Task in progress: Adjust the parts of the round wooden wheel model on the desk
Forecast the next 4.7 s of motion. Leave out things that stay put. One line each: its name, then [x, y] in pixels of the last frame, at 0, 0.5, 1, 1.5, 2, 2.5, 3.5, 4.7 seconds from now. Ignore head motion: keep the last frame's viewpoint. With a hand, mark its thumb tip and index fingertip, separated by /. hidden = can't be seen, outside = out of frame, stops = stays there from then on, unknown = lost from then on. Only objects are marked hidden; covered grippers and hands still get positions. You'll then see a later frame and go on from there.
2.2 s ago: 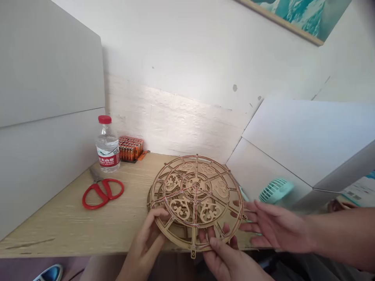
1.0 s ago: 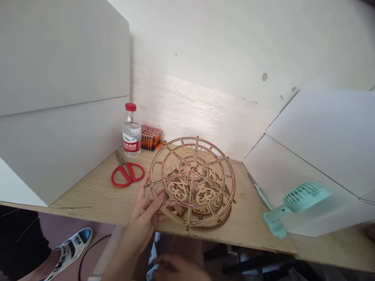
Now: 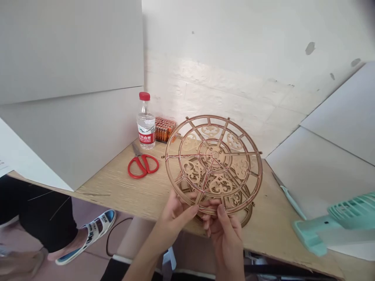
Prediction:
left hand: [197, 208]/[187, 175] [199, 209]/[188, 175] [194, 207]/[186, 176] [196, 201]/[179, 174] [200, 204]/[184, 175] [194, 200]/[196, 187] [198, 202]/[199, 179] [187, 195]/[188, 179]
right hand: [219, 208]/[210, 207] [215, 210]/[207, 206] [227, 215]/[226, 204] [218, 213]/[218, 209] [236, 210]/[237, 195] [228, 210]/[230, 204] [232, 207]/[224, 203] [232, 206]/[229, 200]

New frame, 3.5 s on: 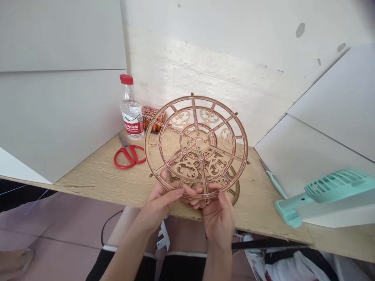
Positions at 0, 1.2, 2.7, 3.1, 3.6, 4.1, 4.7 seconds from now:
round wooden wheel with pink wire: [197, 141] [194, 141] [198, 141] [200, 141] [201, 142] [206, 140] [199, 140]
left hand: [185, 188]/[186, 166] [173, 182]/[175, 167] [190, 191]/[191, 193] [190, 192]/[192, 192] [191, 193]/[193, 192] [192, 193]/[194, 180] [187, 193]/[190, 195]
right hand: [218, 191]/[210, 187] [218, 190]/[216, 185] [211, 196]/[215, 188] [211, 196]/[215, 188] [211, 193]/[215, 187] [211, 194]/[219, 182] [213, 197]/[216, 185]

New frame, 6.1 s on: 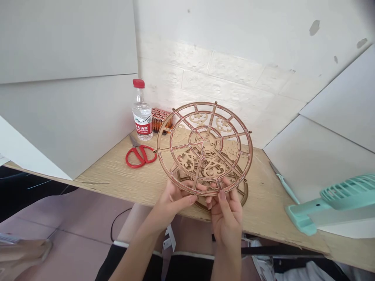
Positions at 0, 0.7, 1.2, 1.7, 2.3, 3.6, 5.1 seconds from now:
round wooden wheel with pink wire: [206, 144] [204, 146] [203, 145] [204, 141] [204, 141] [191, 146] [200, 147]
left hand: [197, 198]/[197, 176] [188, 199]/[193, 183] [195, 191]/[191, 170] [196, 189]/[193, 169] [194, 189]/[192, 168] [186, 182]/[184, 161] [189, 187]/[184, 162]
right hand: [222, 194]/[223, 180] [231, 190]/[231, 185] [227, 191]/[226, 188] [226, 191]/[227, 187] [227, 191]/[229, 189] [209, 192]/[208, 188] [215, 193]/[213, 186]

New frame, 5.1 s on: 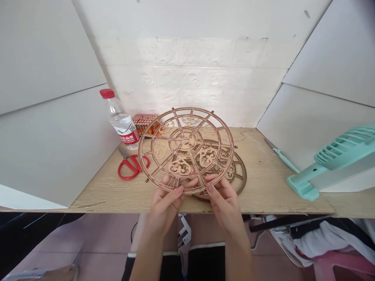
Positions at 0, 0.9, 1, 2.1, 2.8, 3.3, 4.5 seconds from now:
left hand: [183, 186]/[174, 163] [174, 184]/[175, 164] [176, 187]/[175, 165] [165, 186]/[179, 169] [178, 186]/[169, 165] [166, 182]/[176, 168] [157, 177]/[163, 161]
right hand: [209, 187]/[207, 179] [218, 180]/[213, 174] [218, 181]/[213, 175] [225, 180]/[227, 167] [209, 187]/[226, 164] [222, 180]/[230, 166] [223, 181]/[233, 162]

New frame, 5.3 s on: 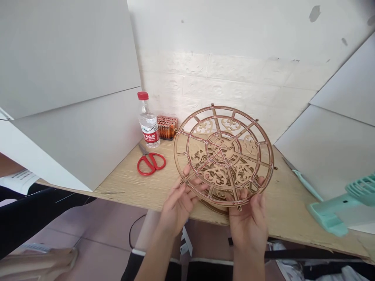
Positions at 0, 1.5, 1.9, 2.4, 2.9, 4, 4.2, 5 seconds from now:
left hand: [186, 184]/[187, 166] [209, 194]/[183, 165] [209, 191]/[180, 168] [200, 187]/[177, 164] [203, 189]/[177, 165] [203, 191]/[178, 165] [209, 197]/[181, 164] [198, 189]/[183, 167]
right hand: [255, 193]/[262, 180] [251, 193]/[262, 178] [251, 194]/[262, 179] [237, 199]/[248, 178] [235, 199]/[243, 187] [235, 199]/[242, 187] [235, 200]/[242, 189] [238, 200]/[245, 188]

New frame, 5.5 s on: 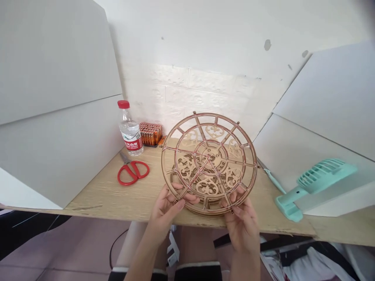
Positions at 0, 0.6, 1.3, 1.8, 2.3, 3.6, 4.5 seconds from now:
round wooden wheel with pink wire: [210, 158] [215, 162] [217, 162] [224, 171] [216, 166] [208, 164] [202, 161]
left hand: [184, 201]/[182, 188] [191, 202]/[192, 200] [193, 202]/[191, 199] [194, 209]/[192, 206] [189, 206]/[188, 205] [185, 203]/[182, 194] [191, 205]/[191, 197]
right hand: [235, 204]/[237, 190] [246, 199]/[250, 186] [241, 197]/[247, 187] [241, 196]/[246, 181] [253, 207]/[278, 188] [238, 211]/[259, 182] [221, 209]/[241, 179]

